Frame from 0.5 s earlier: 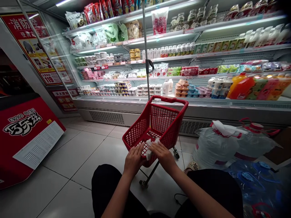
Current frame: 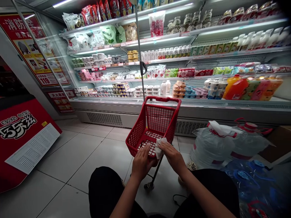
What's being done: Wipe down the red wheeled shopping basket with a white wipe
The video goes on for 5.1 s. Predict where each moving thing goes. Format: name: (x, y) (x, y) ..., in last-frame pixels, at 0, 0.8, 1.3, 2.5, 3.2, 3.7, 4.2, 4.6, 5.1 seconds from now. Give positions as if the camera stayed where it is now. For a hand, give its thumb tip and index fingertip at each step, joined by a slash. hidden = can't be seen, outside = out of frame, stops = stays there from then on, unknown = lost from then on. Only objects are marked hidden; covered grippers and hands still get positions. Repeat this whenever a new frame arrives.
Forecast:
white wipe: (160, 147) (158, 152) (153, 154) (156, 151) (153, 153) (156, 151) (174, 149) (153, 150) (172, 147)
left hand: (152, 158)/(150, 143) (144, 157)/(149, 144) (147, 156)/(149, 143) (150, 163)/(155, 147) (148, 161)/(152, 146) (152, 161)/(154, 144) stops
right hand: (166, 150)/(158, 144) (165, 157)/(156, 153) (157, 157)/(149, 151) (165, 156)/(156, 149) (163, 157)/(154, 149) (165, 157)/(156, 148) (182, 154)/(174, 145) (160, 158)/(151, 151) (179, 155)/(171, 145)

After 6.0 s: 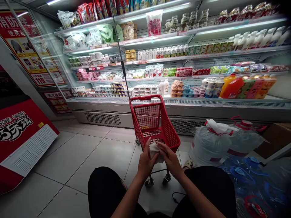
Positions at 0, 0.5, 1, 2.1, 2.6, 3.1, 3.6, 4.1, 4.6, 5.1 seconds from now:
red wheeled shopping basket: (154, 127) (154, 127) (154, 127) (155, 126) (156, 126) (156, 127) (150, 128) (146, 131) (145, 131) (147, 133)
white wipe: (155, 151) (148, 149) (153, 151) (149, 142) (151, 145) (155, 142) (147, 136) (159, 142) (143, 138) (133, 135)
left hand: (156, 153)/(151, 139) (149, 153)/(154, 147) (150, 156)/(158, 151) (154, 148)/(156, 139) (155, 152)/(157, 142) (160, 150)/(162, 139) (150, 141)/(152, 130) (163, 150)/(166, 139) (147, 143)/(148, 132) (138, 140)/(138, 130)
right hand: (160, 151)/(157, 142) (165, 156)/(161, 147) (168, 156)/(162, 147) (172, 153)/(168, 145) (162, 158)/(159, 152) (166, 154)/(163, 145) (165, 151)/(167, 139) (165, 153)/(166, 139) (168, 153)/(168, 139) (173, 152)/(172, 139)

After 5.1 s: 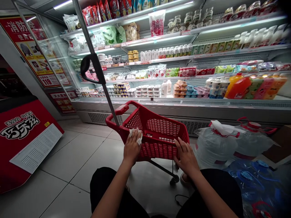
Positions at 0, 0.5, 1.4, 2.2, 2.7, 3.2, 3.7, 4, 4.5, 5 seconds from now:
red wheeled shopping basket: (150, 134) (153, 133) (156, 134) (154, 132) (151, 132) (150, 130) (150, 129) (150, 129) (147, 129) (146, 128)
white wipe: (135, 136) (146, 138) (128, 130) (153, 141) (154, 141) (151, 141) (154, 144) (151, 143) (156, 148) (148, 143)
left hand: (140, 141)/(141, 130) (150, 144)/(152, 133) (132, 135)/(131, 125) (156, 148)/(157, 137) (158, 149)/(159, 137) (155, 147)/(157, 136) (158, 152)/(161, 141) (155, 149)/(159, 139) (161, 155)/(164, 144) (155, 150)/(156, 138)
right hand: (176, 154)/(176, 140) (159, 149)/(158, 136) (156, 151)/(155, 137) (165, 153)/(164, 138) (169, 156)/(171, 141) (164, 161)/(166, 143) (162, 163)/(162, 144) (163, 165)/(164, 147) (169, 165)/(167, 147) (163, 166)/(162, 147)

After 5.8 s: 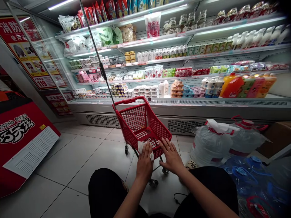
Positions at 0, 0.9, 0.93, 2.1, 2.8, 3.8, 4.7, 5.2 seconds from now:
red wheeled shopping basket: (143, 128) (141, 129) (142, 129) (147, 130) (148, 129) stops
white wipe: (145, 149) (142, 152) (142, 151) (135, 151) (136, 150) (152, 152) (157, 153) (160, 153)
left hand: (151, 156)/(151, 144) (147, 158)/(147, 146) (147, 158)/(148, 146) (142, 155)/(140, 144) (142, 157)/(142, 146) (157, 158)/(159, 147) (154, 150)/(156, 147) (158, 156)/(161, 152)
right hand: (163, 159)/(159, 142) (153, 166)/(150, 147) (153, 166)/(150, 148) (159, 169)/(153, 151) (161, 168)/(158, 150) (162, 163)/(159, 148) (164, 153)/(162, 140) (164, 154)/(157, 145)

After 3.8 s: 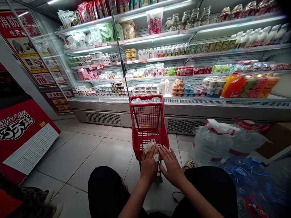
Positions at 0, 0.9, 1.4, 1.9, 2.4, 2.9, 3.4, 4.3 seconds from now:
white wipe: (151, 151) (157, 152) (160, 152) (159, 153) (170, 145) (168, 146) (166, 143) (157, 149)
left hand: (156, 157)/(159, 146) (154, 149)/(155, 146) (158, 155)/(160, 151) (151, 161)/(150, 148) (147, 160)/(149, 147) (148, 163)/(152, 149) (151, 159)/(147, 146) (142, 155)/(139, 143)
right hand: (161, 162)/(159, 147) (164, 153)/(162, 139) (163, 153)/(156, 145) (159, 162)/(151, 151) (171, 154)/(165, 145) (173, 151)/(164, 146) (169, 150)/(162, 144) (156, 157)/(148, 150)

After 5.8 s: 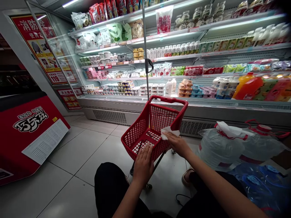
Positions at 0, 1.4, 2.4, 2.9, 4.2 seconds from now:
white wipe: (169, 133) (171, 134) (177, 129) (172, 135) (172, 131)
left hand: (150, 160)/(153, 146) (153, 152)/(152, 141) (157, 152)/(158, 140) (161, 154)/(162, 141) (147, 157)/(148, 145)
right hand: (168, 141)/(161, 134) (170, 142)/(163, 134) (176, 137)/(170, 129) (174, 143)/(166, 135) (171, 139)/(165, 132)

